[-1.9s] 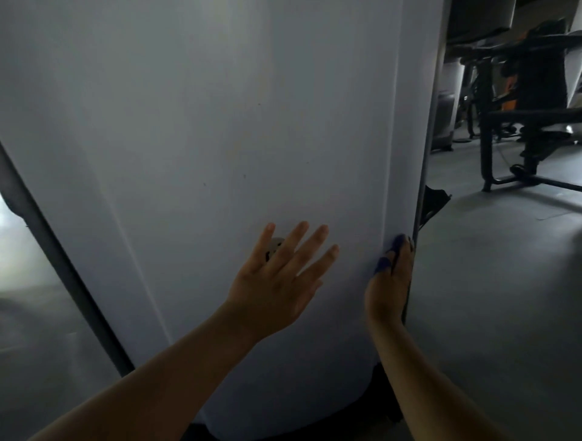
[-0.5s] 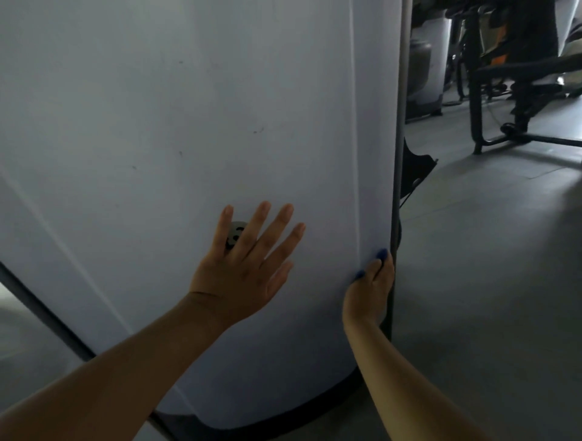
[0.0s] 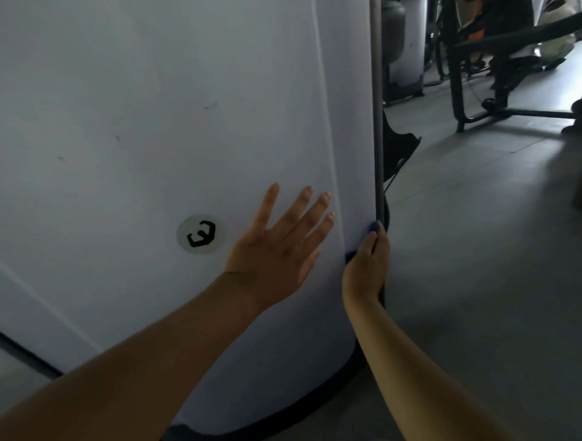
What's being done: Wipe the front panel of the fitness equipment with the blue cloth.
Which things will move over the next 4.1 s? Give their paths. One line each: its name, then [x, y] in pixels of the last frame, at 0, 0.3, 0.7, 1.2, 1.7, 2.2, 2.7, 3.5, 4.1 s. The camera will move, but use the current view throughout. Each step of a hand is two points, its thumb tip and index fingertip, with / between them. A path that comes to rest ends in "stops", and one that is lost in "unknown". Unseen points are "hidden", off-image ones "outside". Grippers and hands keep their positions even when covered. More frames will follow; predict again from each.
blue cloth: [369, 234] [374, 258] [372, 273] [370, 270] [372, 294] [372, 310] [376, 309] [345, 267] [348, 284]
left hand: [316, 244]/[326, 205] [314, 243]/[325, 204] [314, 242]/[322, 207] [315, 243]/[323, 206] [315, 245]/[324, 208] [317, 249]/[326, 214] [316, 251]/[325, 219] [267, 277]/[275, 241] [266, 277]/[273, 241]
right hand: [376, 233]/[378, 222] [380, 258]/[380, 249] [378, 269]/[378, 259] [372, 275]/[378, 263] [374, 298]/[378, 291] [372, 313]/[377, 305] [376, 310]/[376, 304] [343, 276]/[354, 257] [345, 285]/[355, 270]

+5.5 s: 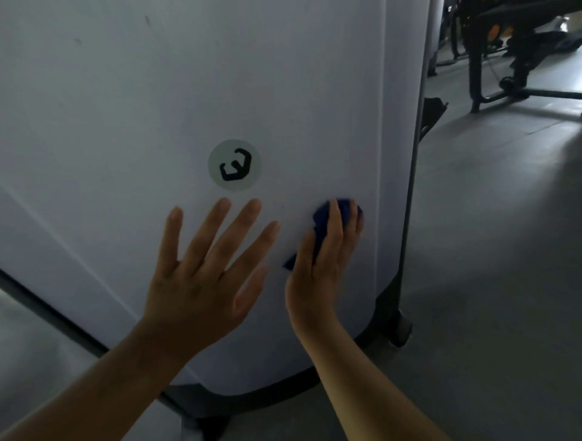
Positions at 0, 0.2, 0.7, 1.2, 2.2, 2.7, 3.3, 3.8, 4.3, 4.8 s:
blue cloth: [325, 227] [316, 254] [271, 216] [209, 157] [72, 187] [104, 268] [13, 224] [26, 268] outside [47, 308]
left hand: [253, 259]/[255, 216] [242, 244]/[233, 197] [207, 239]/[183, 189] [155, 270]/[111, 220] [127, 295]/[71, 259] [120, 307]/[62, 274] [114, 315]/[62, 280] [101, 323]/[56, 297] [107, 337]/[44, 312] [117, 357]/[66, 325]
right hand: [312, 230]/[336, 201] [305, 256]/[324, 225] [252, 237]/[258, 198] [201, 201]/[184, 159] [93, 223]/[54, 196] [112, 288]/[86, 278] [35, 257]/[0, 235] [34, 290]/[13, 274] outside [56, 332]/[49, 316]

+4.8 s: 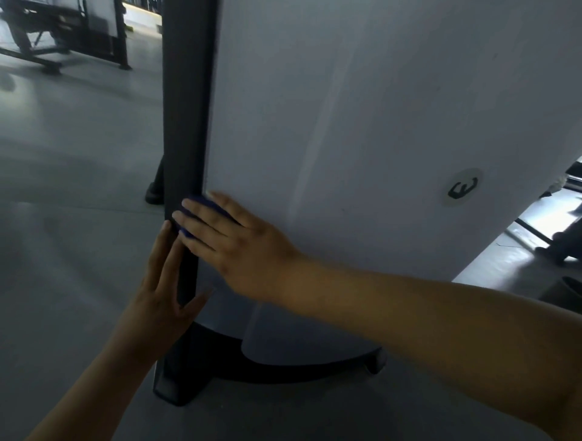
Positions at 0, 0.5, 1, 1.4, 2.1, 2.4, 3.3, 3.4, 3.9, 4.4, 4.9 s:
blue cloth: [202, 216] [230, 211] [229, 265] [231, 246] [209, 274] [197, 286] [235, 302] [243, 276] [266, 292] [312, 257] [310, 296]
left hand: [213, 287]/[180, 236] [211, 289]/[179, 234] [206, 285]/[180, 231] [186, 276]/[189, 236] [168, 280]/[180, 232] [171, 276]/[177, 227] [201, 269]/[202, 226] [209, 271]/[212, 232] [233, 276]/[233, 232] [258, 274]/[263, 235] [288, 287]/[300, 249]
right hand: [212, 244]/[189, 223] [234, 242]/[211, 218] [241, 284]/[219, 268] [235, 268]/[216, 240] [213, 305]/[185, 279] [199, 320]/[175, 292] [246, 326]/[215, 312] [253, 302]/[224, 284] [279, 305]/[250, 293] [315, 275]/[299, 254] [316, 309]/[294, 298]

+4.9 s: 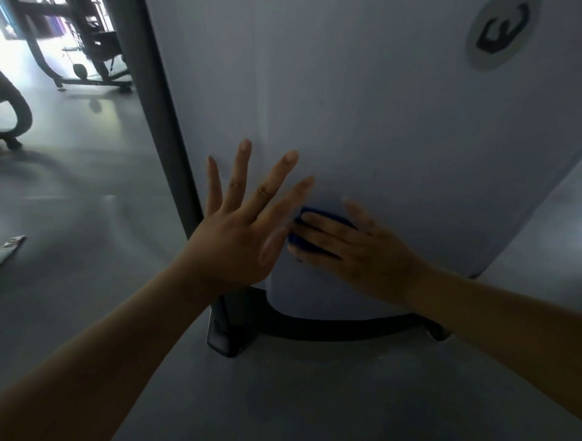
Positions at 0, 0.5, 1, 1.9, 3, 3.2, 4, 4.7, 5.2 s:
blue cloth: [318, 233] [390, 193] [395, 243] [457, 262] [462, 292] [459, 294] [446, 306] [441, 304] [401, 317]
left hand: [285, 218]/[289, 170] [316, 241]/[315, 182] [345, 250]/[362, 201] [397, 269]/[427, 237] [427, 286]/[464, 265] [425, 287]/[464, 265] [421, 289]/[463, 267] [386, 295]/[426, 276] [365, 295]/[404, 278]
right hand: [330, 248]/[298, 234] [378, 216]/[371, 188] [380, 256]/[382, 232] [457, 262]/[486, 246] [467, 296]/[470, 287] [470, 294]/[472, 286] [449, 309]/[454, 302] [443, 305]/[453, 298] [416, 303]/[437, 303]

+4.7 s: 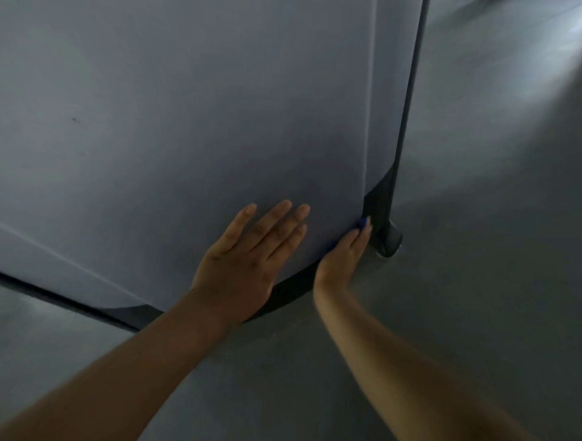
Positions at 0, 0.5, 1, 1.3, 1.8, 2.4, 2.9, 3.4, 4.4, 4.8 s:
blue cloth: [357, 228] [314, 263] [269, 266] [262, 288] [254, 306] [178, 325] [162, 326] [147, 328] [131, 329] [134, 332]
left hand: [273, 253]/[300, 216] [244, 266]/[270, 230] [181, 281]/[185, 242] [169, 296]/[183, 261] [149, 300]/[156, 269] [92, 317]/[94, 287] [84, 315]/[75, 289] [55, 309]/[25, 281] [41, 312]/[18, 283] [53, 316]/[5, 284]
right hand: [357, 230]/[369, 216] [323, 243]/[347, 231] [272, 282]/[244, 273] [287, 289]/[252, 301] [278, 309]/[258, 315] [208, 343]/[181, 342] [149, 347]/[127, 338] [173, 352]/[155, 344] [152, 357]/[135, 344] [150, 358]/[137, 345]

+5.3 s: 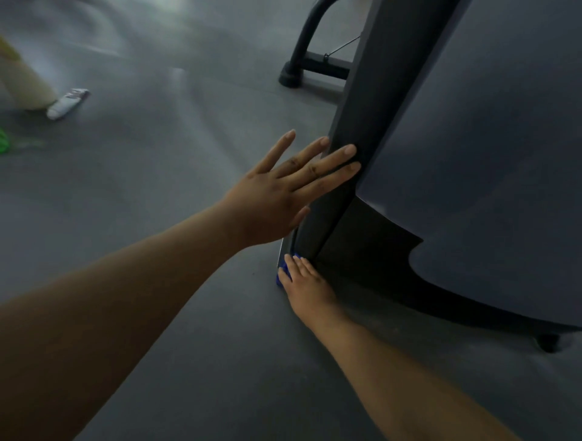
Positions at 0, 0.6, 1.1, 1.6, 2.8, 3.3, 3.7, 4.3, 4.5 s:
blue cloth: [285, 271] [280, 268] [282, 271] [352, 299] outside outside outside [576, 328] [581, 322]
left hand: [304, 204]/[342, 161] [307, 211]/[346, 165] [310, 221]/[347, 165] [324, 287]/[371, 270] outside outside outside outside outside
right hand: [293, 282]/[281, 260] [287, 275]/[278, 254] [291, 279]/[278, 260] [370, 331]/[350, 294] outside outside [574, 331]/outside [565, 335]/[579, 326] [575, 329]/[581, 319]

